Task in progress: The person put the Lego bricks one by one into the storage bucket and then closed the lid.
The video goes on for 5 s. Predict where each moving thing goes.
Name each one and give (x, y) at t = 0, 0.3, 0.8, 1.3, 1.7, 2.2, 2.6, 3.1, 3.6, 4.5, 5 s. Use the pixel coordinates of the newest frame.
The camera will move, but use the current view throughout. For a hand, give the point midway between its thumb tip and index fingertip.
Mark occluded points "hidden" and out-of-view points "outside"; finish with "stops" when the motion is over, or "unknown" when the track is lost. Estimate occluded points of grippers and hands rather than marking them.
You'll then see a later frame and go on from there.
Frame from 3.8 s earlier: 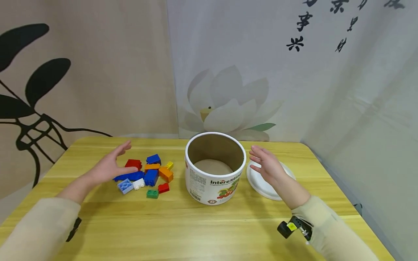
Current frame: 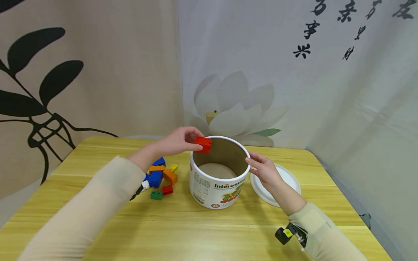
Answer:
large red brick: (203, 145) (210, 151) (228, 174) stops
light blue square brick: (138, 186) (138, 186) (138, 186) (138, 186) (138, 186) (138, 186) (130, 187) (128, 180) (130, 165) (172, 139) (204, 142)
left hand: (199, 144) (205, 146) (177, 142) (138, 159) (128, 172) (129, 179) (130, 188) (128, 181) (130, 165) (170, 140) (202, 142)

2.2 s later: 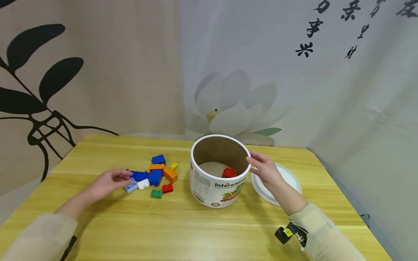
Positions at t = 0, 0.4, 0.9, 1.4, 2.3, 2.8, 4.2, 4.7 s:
light blue square brick: (131, 186) (131, 185) (129, 178) (132, 164) (174, 138) (206, 140) (211, 164) (211, 164)
left hand: (130, 178) (131, 186) (129, 180) (131, 163) (172, 139) (204, 141) (177, 144) (142, 158)

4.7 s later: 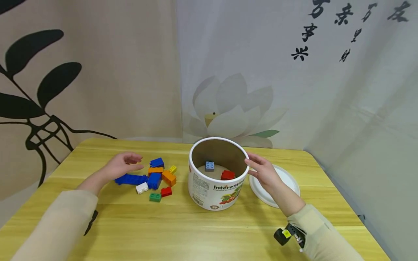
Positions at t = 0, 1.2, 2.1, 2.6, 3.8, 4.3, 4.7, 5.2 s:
long blue brick: (131, 179) (132, 180) (131, 165) (143, 153) (189, 139) (210, 146) (219, 154) (213, 176)
left hand: (140, 161) (128, 183) (127, 166) (138, 155) (182, 140) (203, 147) (211, 154) (194, 146)

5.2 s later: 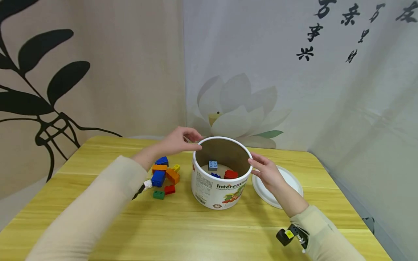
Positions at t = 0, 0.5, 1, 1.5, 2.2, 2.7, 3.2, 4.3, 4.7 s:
small white brick: (148, 184) (148, 184) (148, 184) (146, 184) (144, 178) (146, 163) (152, 150) (197, 140) (214, 144)
left hand: (198, 145) (161, 154) (145, 172) (146, 184) (143, 180) (145, 165) (150, 151) (196, 142) (212, 146)

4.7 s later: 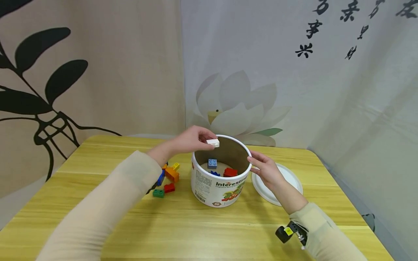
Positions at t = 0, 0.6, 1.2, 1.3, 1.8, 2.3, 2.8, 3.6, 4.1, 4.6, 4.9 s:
small white brick: (213, 143) (215, 172) hidden hidden hidden hidden hidden hidden hidden hidden hidden
blue cube brick: (161, 178) (161, 178) (161, 178) (161, 178) (161, 178) (161, 178) (157, 179) (155, 169) (159, 156) (165, 146) (172, 139)
left hand: (211, 144) (218, 149) (183, 148) (176, 150) (158, 165) (157, 173) (156, 178) (154, 168) (156, 155) (163, 145) (170, 138)

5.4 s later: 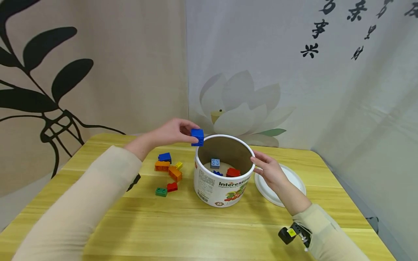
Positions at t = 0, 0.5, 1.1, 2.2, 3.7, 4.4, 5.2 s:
blue cube brick: (197, 137) (218, 147) (222, 173) stops
small green brick: (161, 192) (161, 192) (161, 192) (161, 192) (160, 187) (166, 157) (191, 138)
left hand: (195, 136) (215, 144) (213, 147) (166, 166) (158, 187) (163, 158) (188, 140)

